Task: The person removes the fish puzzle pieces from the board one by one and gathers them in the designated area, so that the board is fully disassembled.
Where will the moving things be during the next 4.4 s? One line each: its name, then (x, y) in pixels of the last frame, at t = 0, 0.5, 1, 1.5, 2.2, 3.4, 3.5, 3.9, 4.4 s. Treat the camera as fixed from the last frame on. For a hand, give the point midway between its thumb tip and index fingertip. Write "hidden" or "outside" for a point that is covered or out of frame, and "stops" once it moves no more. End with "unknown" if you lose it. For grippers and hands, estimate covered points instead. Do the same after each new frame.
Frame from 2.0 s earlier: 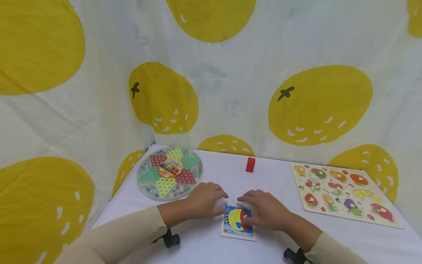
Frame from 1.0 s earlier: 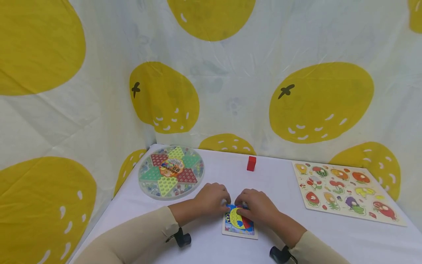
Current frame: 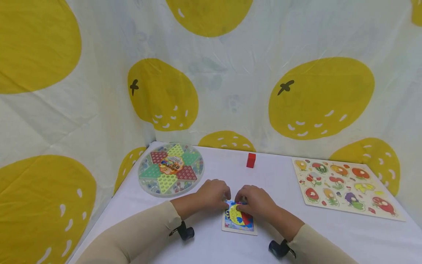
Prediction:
blue corner jigsaw piece: (231, 205) (231, 205) (231, 205) (231, 203) (230, 203) (234, 185) (234, 183) (233, 183) (226, 181)
left hand: (233, 205) (233, 206) (232, 223) (232, 230) (232, 230) (233, 226) (233, 226) (233, 223) (233, 223)
right hand: (240, 208) (234, 206) (235, 206) (235, 207) (235, 206) (240, 182) (240, 181) (239, 180) (232, 178)

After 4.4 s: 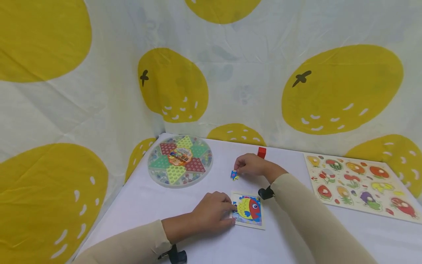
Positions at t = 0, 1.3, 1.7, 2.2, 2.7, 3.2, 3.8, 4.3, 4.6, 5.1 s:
blue corner jigsaw piece: (235, 175) (233, 175) (235, 174) (258, 181) (270, 196) (270, 199) stops
left hand: (240, 217) (240, 217) (239, 217) (239, 217) (239, 217) (240, 215) (248, 218) (251, 222) stops
right hand: (240, 173) (238, 175) (238, 178) (260, 185) (273, 201) (273, 204) (265, 195) (249, 198) (248, 201) (249, 203)

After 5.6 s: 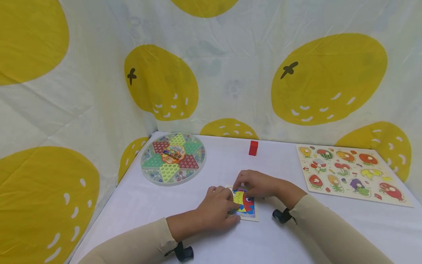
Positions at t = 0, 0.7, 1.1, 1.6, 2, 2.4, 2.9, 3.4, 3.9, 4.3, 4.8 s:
yellow, blue and red edge jigsaw piece: (240, 193) (240, 192) (241, 190) (264, 190) (276, 196) stops
left hand: (245, 215) (245, 215) (245, 215) (246, 214) (246, 214) (250, 215) (255, 215) stops
right hand: (243, 197) (241, 191) (244, 188) (266, 187) (277, 191) (277, 191) (269, 188) (251, 194) (252, 198) (252, 198) (250, 193)

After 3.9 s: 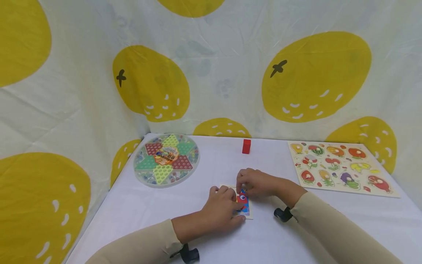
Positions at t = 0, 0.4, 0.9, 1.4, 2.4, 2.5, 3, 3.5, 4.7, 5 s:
blue and red corner jigsaw piece: (243, 192) (244, 192) (243, 190) (247, 190) (287, 192) (286, 192) (284, 193) (284, 193) hidden hidden
left hand: (249, 214) (250, 214) (250, 214) (250, 214) (250, 213) (250, 212) (250, 213) (249, 213) (227, 215) (229, 218)
right hand: (245, 196) (245, 196) (244, 191) (250, 188) (287, 189) (287, 189) (285, 189) (285, 188) (231, 197) (229, 200)

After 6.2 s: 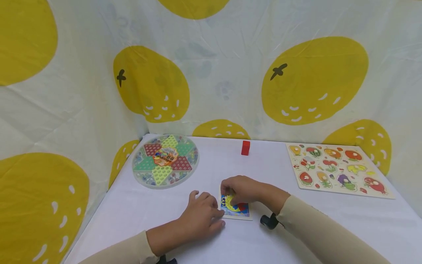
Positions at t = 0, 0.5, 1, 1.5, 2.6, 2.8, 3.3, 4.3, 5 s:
striped fish-tail jigsaw piece: (226, 201) (226, 201) (228, 198) (238, 197) (258, 203) stops
left hand: (229, 221) (229, 220) (229, 220) (228, 220) (234, 220) (234, 220) (236, 221) (239, 224) (239, 224)
right hand: (231, 204) (228, 202) (230, 199) (241, 197) (259, 202) (260, 202) (261, 199) (236, 201) (237, 203)

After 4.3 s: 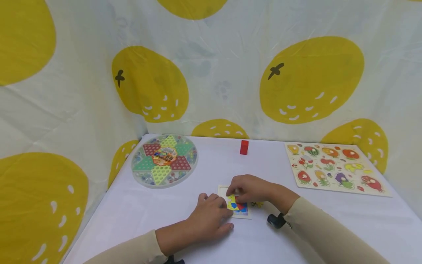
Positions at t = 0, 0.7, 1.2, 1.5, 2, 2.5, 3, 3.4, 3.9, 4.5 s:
yellow fish-body jigsaw piece: (233, 200) (233, 200) (233, 200) (233, 199) (234, 199) (241, 199) (262, 203) (270, 205) stops
right hand: (235, 200) (235, 201) (236, 202) (236, 202) (236, 198) (244, 195) (262, 198) (269, 200) (269, 197) (262, 195)

